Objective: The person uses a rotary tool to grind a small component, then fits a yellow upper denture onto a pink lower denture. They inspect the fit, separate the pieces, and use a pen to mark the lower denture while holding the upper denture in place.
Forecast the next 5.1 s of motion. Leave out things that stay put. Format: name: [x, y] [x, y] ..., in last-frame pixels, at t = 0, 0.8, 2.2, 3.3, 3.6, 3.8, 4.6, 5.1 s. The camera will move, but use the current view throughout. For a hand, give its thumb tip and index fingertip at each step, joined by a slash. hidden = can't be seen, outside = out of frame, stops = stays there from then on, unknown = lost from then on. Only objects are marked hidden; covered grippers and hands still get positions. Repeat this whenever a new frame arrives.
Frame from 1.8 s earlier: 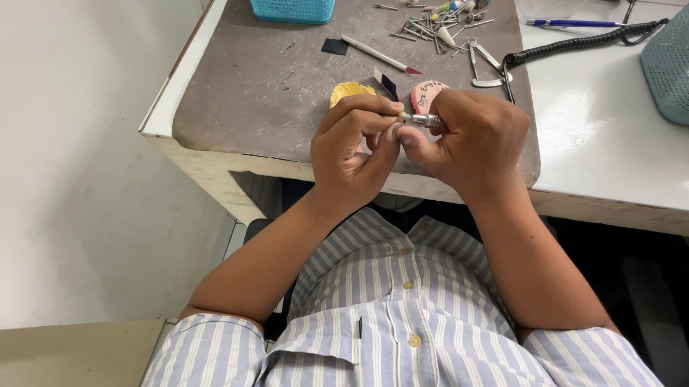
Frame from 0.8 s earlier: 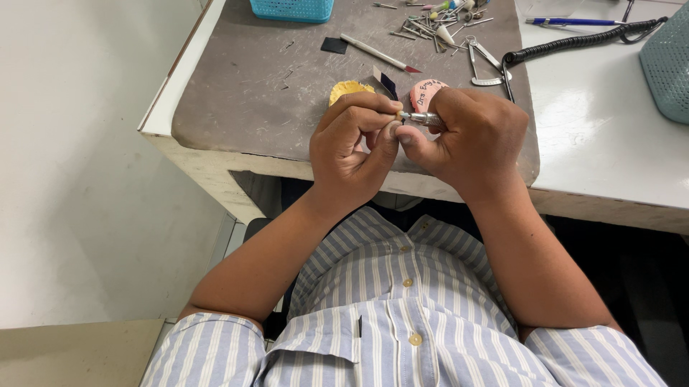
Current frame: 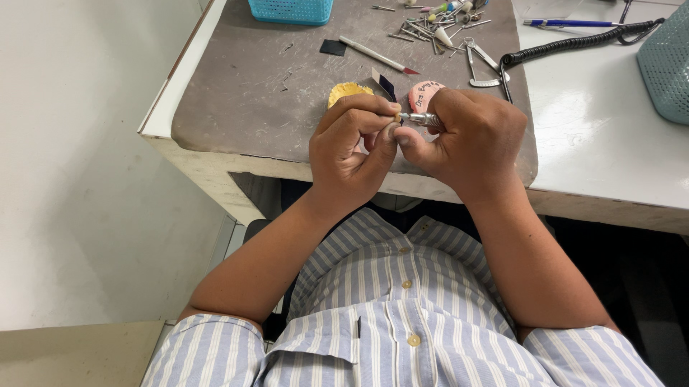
black and silver rotary handpiece: [431, 119] [430, 120] [490, 85] [515, 95] stops
small tooth-coloured dental crown: [398, 116] [397, 116] [405, 93] [456, 89] [443, 93] [429, 97] [400, 100] hidden
yellow upper denture model: [349, 92] [349, 92] [349, 92] [349, 92] [354, 104] [357, 93] [378, 109] [393, 138]
left hand: [401, 129]/[392, 126] [400, 128]/[391, 127] [396, 102]/[396, 102] [361, 77]/[338, 38] [379, 129]/[345, 90] [387, 100]/[355, 73] [395, 121]/[391, 93] [401, 126]/[408, 125]
right hand: [387, 133]/[448, 134] [385, 131]/[445, 132] [481, 90]/[494, 53] [458, 90]/[459, 89] [445, 99]/[446, 98] [427, 106]/[431, 98] [400, 107]/[402, 94] [417, 166]/[421, 106]

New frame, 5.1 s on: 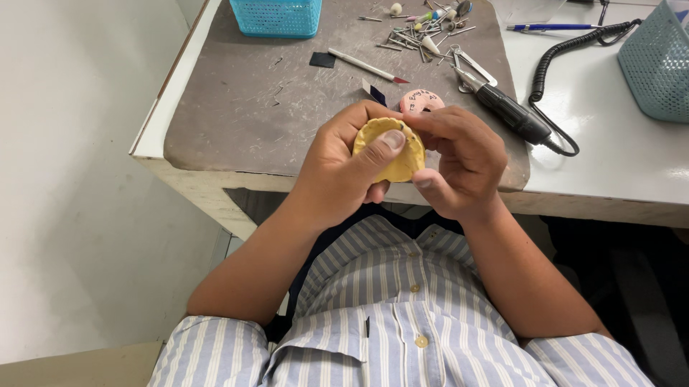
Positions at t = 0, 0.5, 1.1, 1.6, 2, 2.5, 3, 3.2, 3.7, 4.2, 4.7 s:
yellow upper denture model: [390, 152] [399, 165] [412, 173] [423, 174] [403, 149] [347, 96] [359, 112] [369, 124] [356, 115] [345, 94] [357, 81]
left hand: [395, 136]/[402, 134] [405, 152]/[414, 140] [432, 192]/[431, 157] [431, 189]/[431, 152] [409, 151]/[411, 128] [341, 89]/[340, 81] [364, 104]/[365, 97] [380, 119]/[381, 113] [365, 107]/[374, 97] [325, 80]/[355, 62] [334, 83]/[354, 52]
right hand: [413, 175]/[414, 115] [431, 207]/[437, 129] [427, 203]/[448, 143] [425, 178]/[449, 139] [407, 156]/[429, 128] [564, 132]/[586, 123] [522, 123]/[530, 123] [504, 124]/[509, 126] [495, 114]/[498, 119] [450, 116]/[449, 115] [417, 130]/[430, 88]

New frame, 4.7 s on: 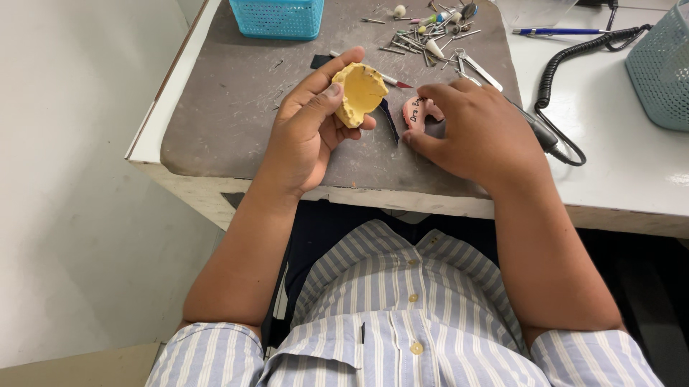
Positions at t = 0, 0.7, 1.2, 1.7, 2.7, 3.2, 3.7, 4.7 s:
yellow upper denture model: [358, 92] [370, 110] [377, 111] [381, 111] [392, 157] [490, 86] outside outside
pink lower denture model: [419, 112] [390, 120] [392, 126] [394, 133] [388, 183] [498, 107] outside outside
left hand: [335, 88]/[356, 56] [360, 136]/[374, 73] [367, 145]/[383, 80] [372, 149]/[387, 82] [406, 203]/[414, 140] [498, 123]/[526, 61] outside [535, 2]/outside
right hand: [419, 135]/[433, 92] [377, 162]/[411, 89] [375, 162]/[414, 102] [375, 165]/[411, 122] [395, 194]/[414, 189] [485, 117]/[509, 63] outside [459, 3]/outside

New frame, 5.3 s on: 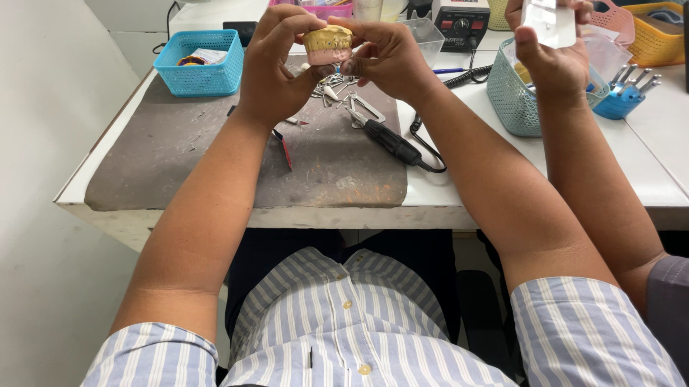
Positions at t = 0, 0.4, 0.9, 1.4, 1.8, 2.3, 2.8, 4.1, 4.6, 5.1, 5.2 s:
yellow upper denture model: [327, 40] [329, 42] [330, 44] [319, 29] [334, 43] [336, 45] [335, 45] [338, 54] [314, 110] [308, 125] [309, 126]
pink lower denture model: [328, 57] [329, 59] [330, 61] [323, 46] [336, 59] [337, 61] [336, 61] [336, 73] [314, 125] [309, 139] [309, 138]
left hand: [361, 57]/[337, 4] [361, 61]/[335, 10] [359, 59]/[338, 12] [335, 54]/[316, 14] [343, 69]/[326, 33] [343, 71]/[330, 37] [348, 69]/[329, 32] [332, 74]/[325, 29] [311, 128]/[307, 89] [307, 141]/[302, 104] [309, 141]/[303, 103]
right hand: [319, 56]/[306, 6] [319, 59]/[305, 6] [325, 64]/[308, 12] [450, 21]/outside outside [580, 3]/outside [508, 13]/[493, 14] [553, 27]/[528, 39] [542, 75]/[511, 74] [548, 93]/[539, 71] [550, 95]/[542, 72]

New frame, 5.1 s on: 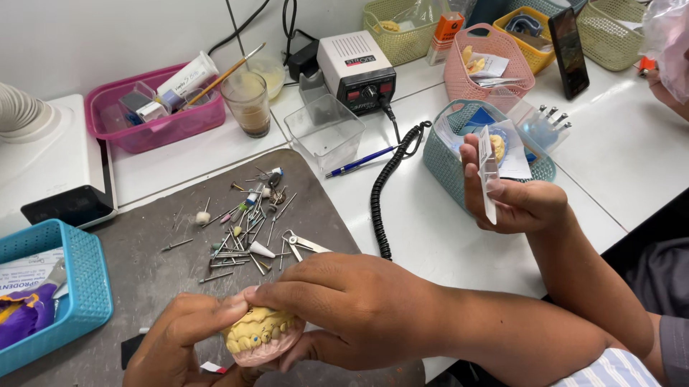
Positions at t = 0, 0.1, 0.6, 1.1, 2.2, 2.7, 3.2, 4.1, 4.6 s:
yellow upper denture model: [258, 328] [260, 327] [256, 324] [251, 345] [249, 260] [238, 264] [235, 281] [259, 318] [207, 237]
pink lower denture model: [270, 349] [269, 347] [270, 343] [278, 359] [261, 277] [247, 285] [243, 301] [290, 323] [215, 256]
left hand: [266, 346]/[236, 303] [269, 346]/[237, 304] [262, 347]/[238, 299] [242, 357]/[231, 322] [273, 289]/[229, 257] [256, 304]/[218, 260] [253, 313]/[208, 269] [236, 329]/[232, 298] [227, 275]/[194, 238]
right hand: [491, 163]/[482, 151] [493, 164]/[484, 150] [491, 157]/[477, 142] [494, 171]/[477, 158] [451, 142]/[425, 154] [462, 155]/[445, 158] [472, 130]/[456, 138] [467, 165]/[465, 165] [446, 130]/[425, 135]

